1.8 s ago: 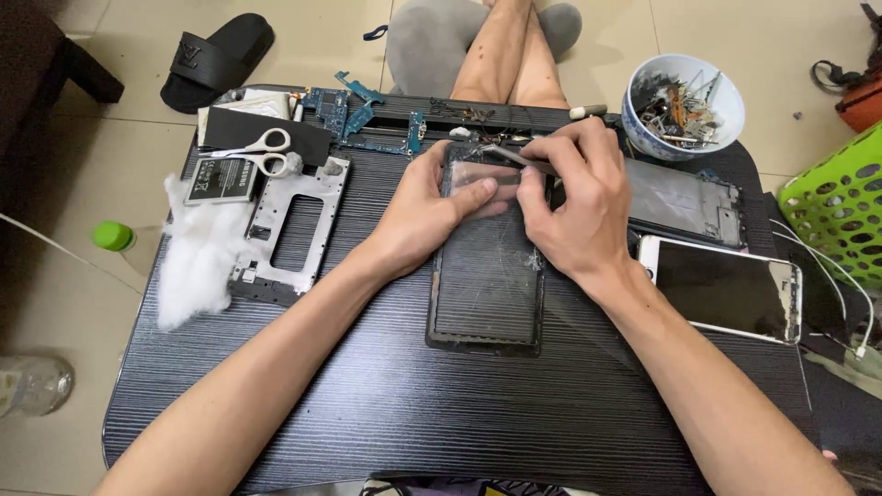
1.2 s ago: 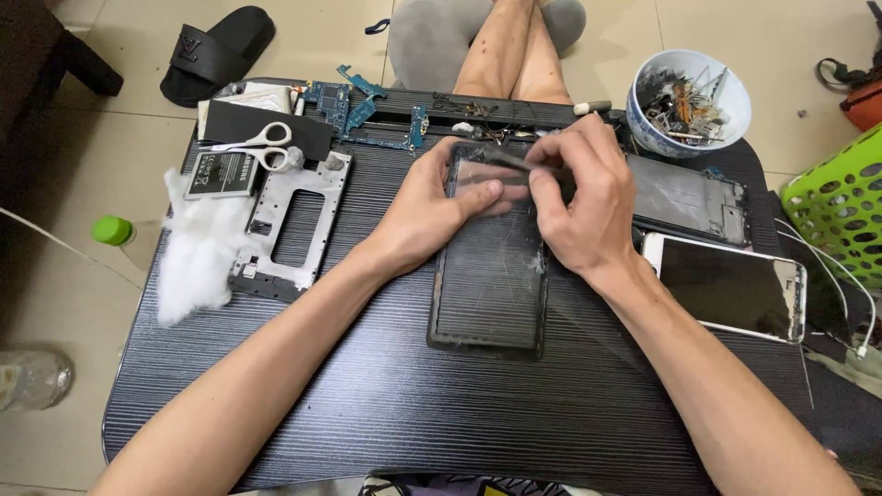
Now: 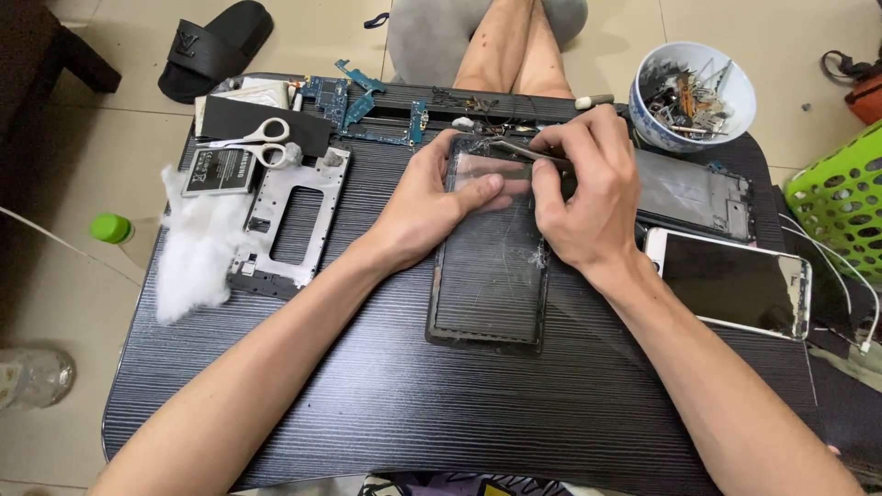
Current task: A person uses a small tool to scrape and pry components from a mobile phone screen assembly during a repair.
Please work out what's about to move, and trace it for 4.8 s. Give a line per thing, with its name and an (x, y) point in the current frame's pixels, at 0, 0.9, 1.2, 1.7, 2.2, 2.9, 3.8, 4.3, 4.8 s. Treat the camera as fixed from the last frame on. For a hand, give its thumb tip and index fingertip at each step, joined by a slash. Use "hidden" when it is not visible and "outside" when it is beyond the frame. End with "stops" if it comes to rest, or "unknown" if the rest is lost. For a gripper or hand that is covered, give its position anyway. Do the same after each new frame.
curved metal tweezers: (526, 153) (526, 158) (528, 160) (527, 160) (524, 156) (543, 141) (672, 134) hidden hidden
left hand: (501, 173)/(494, 147) (501, 177)/(495, 148) (501, 181)/(498, 151) (502, 179)/(496, 149) (500, 176)/(493, 148) (497, 169)/(490, 144) (495, 176)/(477, 132) (495, 176)/(482, 133) (494, 178)/(492, 148)
right hand: (541, 162)/(532, 150) (543, 164)/(529, 156) (547, 165)/(529, 156) (546, 162)/(531, 155) (544, 160)/(530, 155) (569, 158)/(550, 148) (686, 148)/(687, 134) (675, 158)/(673, 112) (664, 140)/(671, 90)

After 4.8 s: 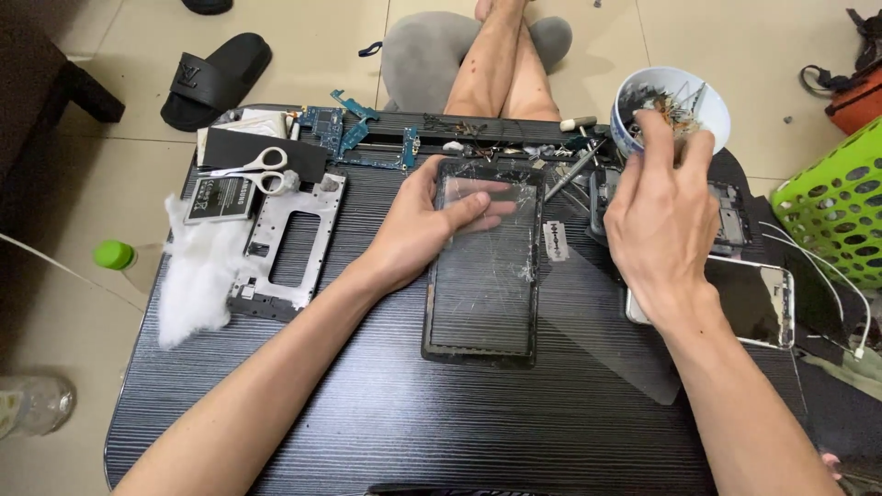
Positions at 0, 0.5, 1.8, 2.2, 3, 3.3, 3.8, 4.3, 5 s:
curved metal tweezers: hidden hidden (662, 151) hidden hidden hidden hidden (497, 163) (497, 169)
left hand: (481, 197)/(478, 168) (479, 195)/(465, 155) (478, 195)/(454, 149) (478, 194)/(462, 154) (477, 193)/(453, 148) (476, 194)/(452, 151) (477, 197)/(474, 169) (464, 175)/(475, 167) (480, 189)/(480, 165)
right hand: (641, 157)/(644, 110) (655, 165)/(648, 118) (657, 151)/(664, 145) (651, 146)/(656, 142) (626, 150)/(631, 150) (599, 169)/(618, 145) (520, 162)/(500, 146) (515, 169)/(501, 155) (513, 170)/(495, 164)

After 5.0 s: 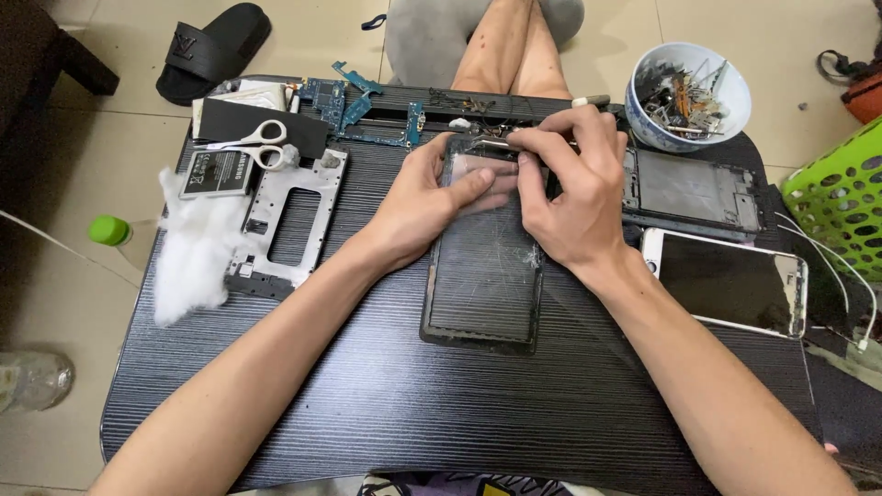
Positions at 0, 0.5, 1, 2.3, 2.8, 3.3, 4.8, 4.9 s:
right hand: (527, 149)/(508, 142) (529, 144)/(511, 140) (525, 150)/(510, 146) (533, 147)/(539, 148) (535, 145)/(551, 151) (531, 150)/(543, 147) (525, 149)/(526, 159) (525, 148)/(526, 158)

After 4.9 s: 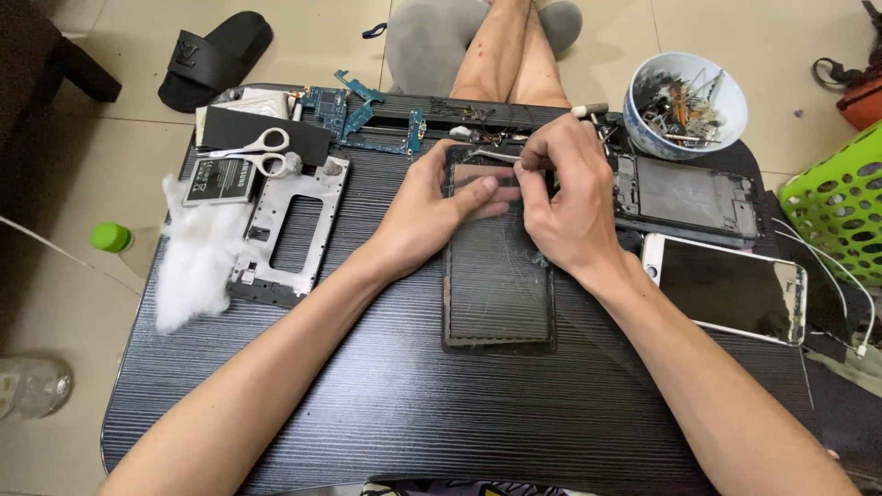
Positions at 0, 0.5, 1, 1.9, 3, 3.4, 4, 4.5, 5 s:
curved metal tweezers: (509, 158) (515, 156) (515, 160) (524, 155) (524, 212) (521, 211) (527, 212) (526, 205) (653, 139)
left hand: (493, 176)/(490, 157) (481, 156)/(471, 113) (478, 151)/(483, 146) (480, 155)/(484, 149) (501, 179)/(503, 173) (500, 172)/(499, 167) (494, 165)/(500, 160) (494, 169)/(503, 163) (486, 169)/(500, 154)
right hand: (523, 158)/(524, 167) (525, 155)/(538, 168) (528, 160)/(533, 161) (541, 150)/(541, 150) (509, 178)/(496, 160) (507, 167)/(496, 159) (506, 170)/(503, 161) (508, 164)/(502, 164) (670, 103)/(671, 103)

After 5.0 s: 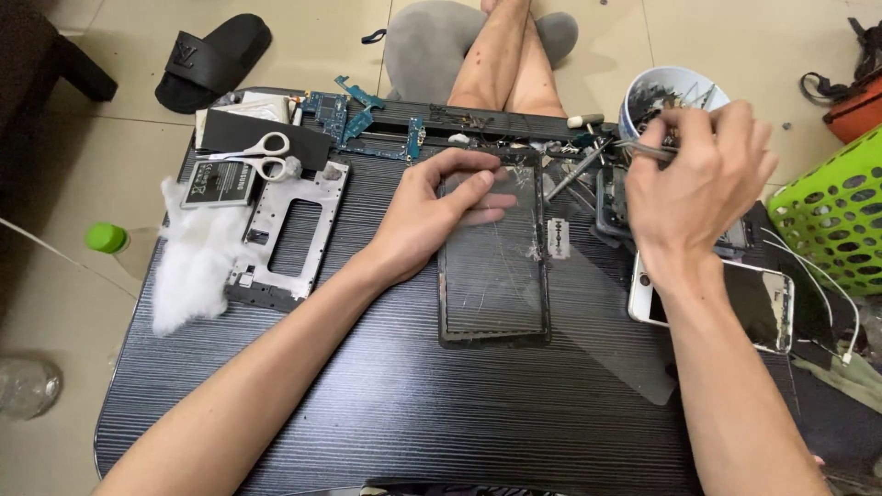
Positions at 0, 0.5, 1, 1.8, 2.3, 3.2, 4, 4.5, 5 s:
curved metal tweezers: (650, 152) (562, 177) (515, 164) (512, 157) stops
left hand: (487, 179)/(501, 164) (483, 201)/(456, 126) (484, 195)/(465, 122) (489, 191)/(468, 142) (490, 192)/(469, 140) (492, 195)/(473, 141) (496, 196)/(477, 144) stops
right hand: (668, 117)/(668, 117) (568, 156)/(572, 156) (532, 177)/(529, 165) (534, 171)/(525, 151) (531, 171)/(520, 152) (529, 169)/(521, 159) (533, 169)/(527, 162) (532, 168)/(523, 162) (537, 167)/(532, 158)

